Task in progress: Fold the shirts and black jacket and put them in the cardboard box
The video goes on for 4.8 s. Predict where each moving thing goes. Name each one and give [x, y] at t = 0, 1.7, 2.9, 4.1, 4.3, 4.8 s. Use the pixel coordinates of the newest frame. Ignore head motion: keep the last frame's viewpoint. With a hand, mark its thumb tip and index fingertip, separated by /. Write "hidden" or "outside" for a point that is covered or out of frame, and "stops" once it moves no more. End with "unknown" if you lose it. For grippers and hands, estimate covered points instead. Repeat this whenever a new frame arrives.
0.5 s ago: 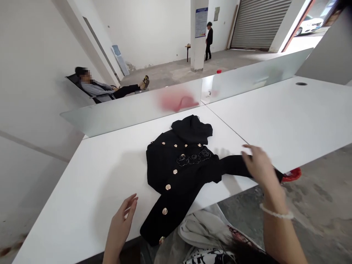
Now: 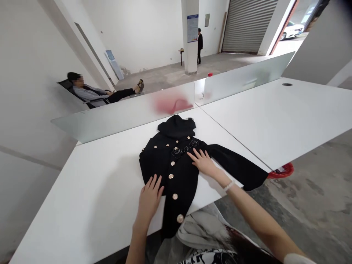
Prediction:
black jacket with gold buttons: [175, 160] [169, 174] [168, 185] [169, 185] [167, 187] [166, 169]
left hand: [162, 186]/[161, 176] [103, 233]/[106, 235] [140, 215]/[130, 203] [152, 142]/[150, 144] [155, 148]/[153, 145] [166, 144]/[161, 138]
right hand: [194, 163]/[188, 153] [229, 161]/[235, 167] [222, 171]/[216, 162] [215, 212]/[205, 208] [215, 199]/[211, 183] [212, 174]/[207, 169]

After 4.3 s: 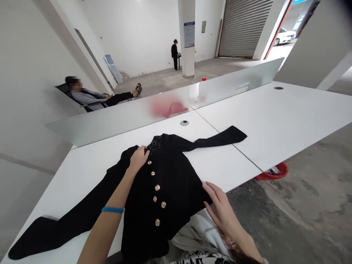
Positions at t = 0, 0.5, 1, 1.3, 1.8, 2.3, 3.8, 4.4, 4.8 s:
black jacket with gold buttons: [161, 189] [160, 171] [163, 165] [163, 165] [165, 168] [163, 162] [160, 157] [159, 159] [159, 161]
left hand: [148, 150]/[148, 148] [161, 147]/[156, 140] [153, 138]/[154, 135] [152, 143]/[154, 135] [154, 145]/[154, 143] [156, 142]/[158, 137] [146, 174]/[146, 163] [135, 178]/[137, 171] [133, 178]/[136, 172]
right hand: [206, 200]/[202, 185] [204, 176]/[199, 171] [215, 174]/[208, 168] [203, 152]/[194, 144] [152, 138]/[151, 135] [159, 131]/[157, 133] [153, 138]/[150, 136] [154, 136]/[152, 134] [152, 146]/[150, 144]

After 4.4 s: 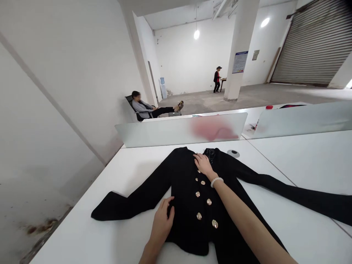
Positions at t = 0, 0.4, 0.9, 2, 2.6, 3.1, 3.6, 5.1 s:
black jacket with gold buttons: [202, 192] [203, 195] [203, 191] [206, 198] [206, 198] [201, 193] [205, 191] [204, 191]
left hand: [172, 205]/[175, 196] [171, 204]/[173, 197] [142, 190]/[134, 190] [200, 261]/[201, 235] [195, 260]/[189, 235] [199, 253]/[196, 240] [220, 258]/[215, 253] [118, 225]/[114, 212]
right hand: [196, 159]/[194, 155] [196, 171]/[193, 167] outside/[212, 240] outside/[214, 243] [225, 202]/[217, 196] [210, 157]/[208, 157] [203, 165]/[203, 159] [187, 171]/[188, 163]

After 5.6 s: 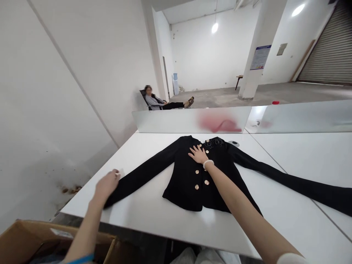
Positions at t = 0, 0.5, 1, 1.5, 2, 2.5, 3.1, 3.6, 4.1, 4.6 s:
black jacket with gold buttons: [202, 171] [201, 172] [198, 172] [202, 170] [203, 169] [201, 175] [197, 175] [203, 181] [206, 189] [205, 185]
left hand: [120, 174]/[120, 176] [177, 187]/[176, 189] [173, 195]/[169, 190] [181, 196]/[181, 187] [247, 228]/[250, 212] [242, 244]/[247, 227] [244, 247]/[247, 227] [256, 256]/[255, 234] [253, 254]/[253, 235] [199, 201]/[203, 195]
right hand: [189, 153]/[190, 148] [182, 149]/[184, 143] [185, 146]/[185, 142] [247, 190]/[242, 178] outside outside outside outside [228, 163]/[224, 158] [234, 173]/[232, 164]

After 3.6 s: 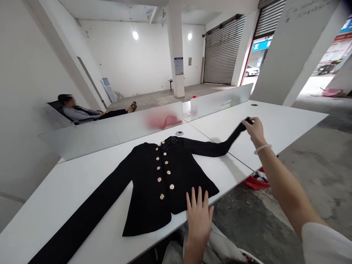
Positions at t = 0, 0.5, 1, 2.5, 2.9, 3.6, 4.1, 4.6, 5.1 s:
left hand: [211, 205]/[207, 190] [210, 205]/[207, 192] [164, 195]/[166, 187] unknown
right hand: [242, 120]/[246, 119] [175, 149]/[172, 147] [185, 156]/[182, 150] [185, 164]/[181, 157] [185, 162]/[181, 157] [184, 170]/[178, 164] [190, 156]/[186, 154] [196, 161]/[194, 162] [205, 167]/[198, 170]

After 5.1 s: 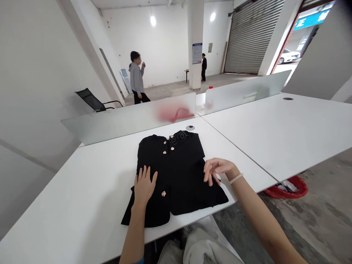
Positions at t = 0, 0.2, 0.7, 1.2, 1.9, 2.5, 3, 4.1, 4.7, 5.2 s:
black jacket with gold buttons: [172, 173] [172, 173] [172, 173] [170, 175] [185, 198] [186, 197] [184, 193] [175, 174] [176, 178] [183, 191]
left hand: [156, 173]/[150, 167] [155, 174]/[149, 167] [211, 199]/[207, 182] [223, 209]/[216, 190] [226, 259]/[227, 240] [221, 244]/[226, 229] [235, 242]/[230, 228] [175, 159]/[175, 152] [163, 235]/[161, 210] unknown
right hand: [214, 170]/[206, 171] [208, 184]/[197, 184] [199, 161]/[195, 162] [201, 154]/[198, 148] [225, 179]/[222, 173] [231, 188]/[222, 175] [231, 236]/[217, 204] [225, 199]/[211, 186] [232, 201]/[214, 192] [242, 194]/[239, 197]

